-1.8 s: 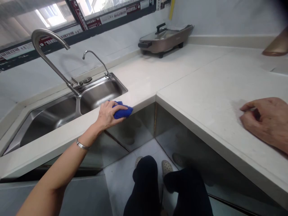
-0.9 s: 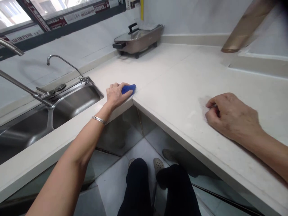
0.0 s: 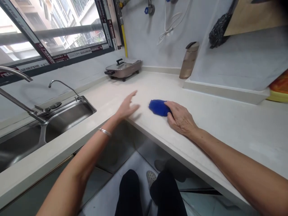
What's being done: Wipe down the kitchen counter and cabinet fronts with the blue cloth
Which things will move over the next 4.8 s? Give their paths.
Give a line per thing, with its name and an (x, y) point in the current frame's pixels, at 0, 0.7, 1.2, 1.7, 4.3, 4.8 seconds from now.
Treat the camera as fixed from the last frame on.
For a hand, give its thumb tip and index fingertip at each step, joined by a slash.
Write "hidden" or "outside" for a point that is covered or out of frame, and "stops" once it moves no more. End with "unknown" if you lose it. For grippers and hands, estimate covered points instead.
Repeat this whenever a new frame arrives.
blue cloth: (160, 108) (163, 114) (159, 108) (181, 136) outside (258, 198)
left hand: (138, 107)/(136, 92) (101, 119)/(98, 113) (99, 118)/(97, 113) (98, 118)/(95, 114) unknown
right hand: (169, 114)/(164, 102) (168, 113)/(167, 109) (157, 111)/(157, 104) (179, 144)/(178, 131) outside outside/(225, 204)

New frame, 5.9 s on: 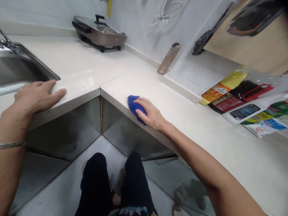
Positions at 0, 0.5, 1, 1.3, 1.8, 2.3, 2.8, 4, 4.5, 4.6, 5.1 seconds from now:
blue cloth: (136, 107) (193, 113) (184, 100) (159, 89) (137, 95) (143, 102) (163, 102) hidden hidden (189, 96) (165, 109)
right hand: (136, 111)/(133, 103) (193, 112)/(192, 109) (178, 101)/(184, 101) (154, 93)/(158, 90) (134, 104)/(134, 93) (148, 108)/(142, 102) (180, 88)/(174, 86) unknown

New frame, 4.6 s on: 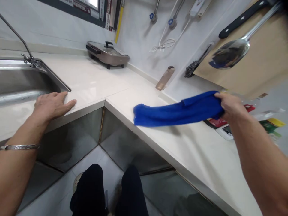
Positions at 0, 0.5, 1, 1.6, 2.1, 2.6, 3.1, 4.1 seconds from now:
blue cloth: (184, 111) (163, 122) (159, 121) (158, 122) (155, 121) (157, 121) (159, 119) (155, 118)
right hand: (214, 90)/(214, 94) (180, 105)/(178, 106) (160, 114)/(161, 110) (160, 112)/(160, 113) (146, 97)/(145, 97) (163, 120)/(160, 116) (171, 101)/(170, 96) (164, 102)/(165, 104)

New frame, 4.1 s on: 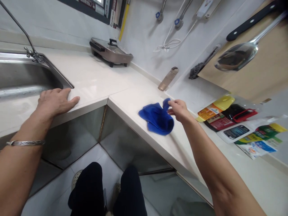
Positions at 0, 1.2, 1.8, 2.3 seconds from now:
blue cloth: (158, 118) hidden (153, 104) (119, 91)
left hand: (80, 96)/(70, 92) (87, 107)/(79, 91) (85, 108)/(77, 92) (86, 113)/(80, 94)

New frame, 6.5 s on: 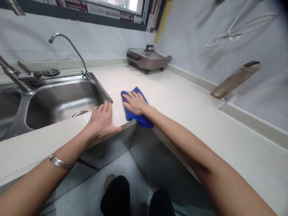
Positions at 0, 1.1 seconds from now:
blue cloth: (136, 107) (192, 103)
right hand: (121, 104)/(121, 96) (183, 94)/(184, 92)

